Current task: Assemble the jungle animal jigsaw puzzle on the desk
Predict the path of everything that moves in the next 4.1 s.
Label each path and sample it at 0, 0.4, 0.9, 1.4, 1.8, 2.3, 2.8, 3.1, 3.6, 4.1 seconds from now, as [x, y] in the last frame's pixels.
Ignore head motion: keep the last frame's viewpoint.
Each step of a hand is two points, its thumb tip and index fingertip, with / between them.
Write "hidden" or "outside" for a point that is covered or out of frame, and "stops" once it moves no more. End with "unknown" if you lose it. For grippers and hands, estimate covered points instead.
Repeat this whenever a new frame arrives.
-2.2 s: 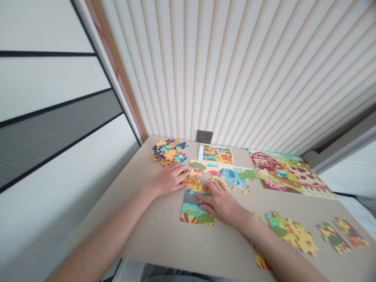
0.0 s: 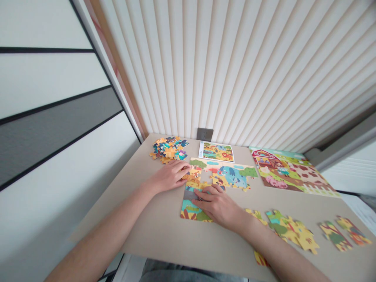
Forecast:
deer and tree trunk puzzle piece: [193, 174] [197, 173] [201, 177] [198, 177] [197, 175] stops
left hand: [186, 179]/[193, 171] [190, 178]/[196, 167] [201, 182]/[205, 174] [194, 182]/[201, 173] [188, 180]/[195, 177] [188, 178]/[195, 177] [189, 181]/[199, 177] [188, 180]/[195, 174] [191, 179]/[196, 175] [191, 178]/[199, 174]
right hand: [200, 208]/[192, 203] [200, 208]/[192, 203] [201, 208]/[193, 202] [215, 189]/[209, 182] [213, 191]/[207, 184] [210, 190]/[205, 183] [208, 191]/[203, 182] [209, 191]/[205, 178] [200, 196]/[195, 180] [199, 191]/[195, 178]

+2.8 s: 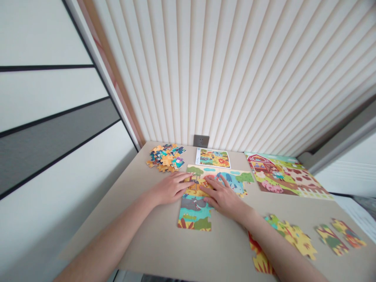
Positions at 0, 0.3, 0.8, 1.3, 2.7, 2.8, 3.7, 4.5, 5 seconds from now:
lion puzzle section: [258, 255] [258, 255] [258, 255] [258, 255] [261, 243] [260, 242] [244, 234] [244, 224] [246, 224]
left hand: [186, 188]/[196, 184] [185, 187]/[192, 181] [188, 186]/[194, 182] [188, 186]/[196, 181] [176, 226]/[180, 206] [176, 225]/[181, 207] [176, 227]/[181, 208] stops
right hand: [206, 198]/[200, 189] [207, 198]/[202, 185] [198, 204]/[192, 187] [197, 199]/[192, 185] [268, 263]/[264, 233] [265, 264]/[260, 235] [251, 255]/[242, 232] [256, 245]/[245, 225] [288, 246]/[275, 227]

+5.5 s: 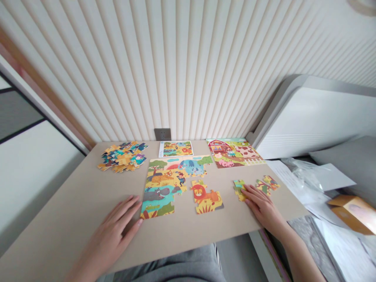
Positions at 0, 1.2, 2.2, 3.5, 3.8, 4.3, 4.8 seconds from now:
lion puzzle section: [206, 198] [216, 200] [216, 199] [211, 194] stops
green and turquoise puzzle piece: [240, 189] [243, 187] [240, 187] [185, 208] stops
right hand: [249, 201]/[242, 191] [227, 211]/[219, 202] [243, 194]/[243, 185] [212, 208]/[211, 196] stops

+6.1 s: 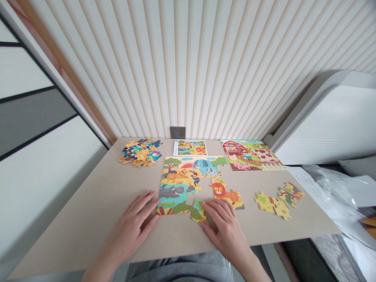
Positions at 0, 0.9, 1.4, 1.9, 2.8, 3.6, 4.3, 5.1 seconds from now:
green and turquoise puzzle piece: [199, 211] [197, 228] stops
orange and yellow puzzle piece: [294, 191] [294, 191] [292, 190] [270, 187] [229, 182] stops
left hand: [155, 218]/[161, 200] [155, 218]/[159, 200] [154, 217]/[159, 199] [154, 217]/[159, 200] [155, 218]/[160, 200] [155, 218]/[159, 201] [155, 218]/[159, 200] [186, 215]/[193, 201]
right hand: [205, 223]/[202, 205] [211, 241]/[205, 218] [300, 195]/[301, 189] unknown

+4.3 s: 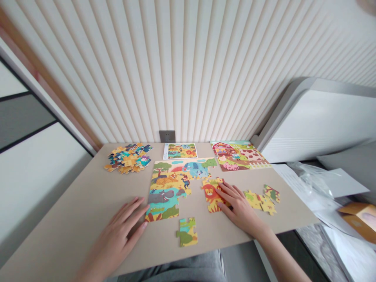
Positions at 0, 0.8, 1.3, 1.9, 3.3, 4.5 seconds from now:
yellow puzzle piece with green patch: [253, 200] [253, 200] [253, 200] [253, 201] [245, 193] [184, 201]
left hand: [144, 225]/[149, 206] [175, 218]/[182, 204] [157, 203]/[162, 196] [159, 225]/[167, 212] [142, 223]/[147, 208] [143, 224]/[151, 211]
right hand: [221, 203]/[215, 190] [225, 208]/[222, 184] [231, 216]/[226, 202] [254, 211]/[252, 194] [246, 196]/[245, 184] [186, 204]/[183, 194]

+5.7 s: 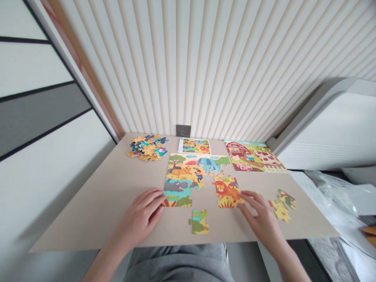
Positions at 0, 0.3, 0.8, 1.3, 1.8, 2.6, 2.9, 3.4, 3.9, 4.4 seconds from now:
green and turquoise puzzle piece: [199, 222] [200, 222] [201, 199] [198, 196] stops
yellow puzzle piece with green patch: [245, 199] [257, 201] stops
tree branches puzzle piece: [287, 200] [287, 200] [287, 200] [287, 200] [287, 200] [287, 200] [286, 198] [286, 188] [230, 166] [229, 168]
right hand: [242, 206]/[238, 196] [205, 238]/[199, 213] [209, 208]/[202, 196] [204, 204]/[197, 199] [203, 206]/[193, 199] [275, 204]/[272, 196] [289, 203]/[290, 192] [292, 187]/[290, 185] [233, 163]/[232, 160] [235, 165]/[235, 162]

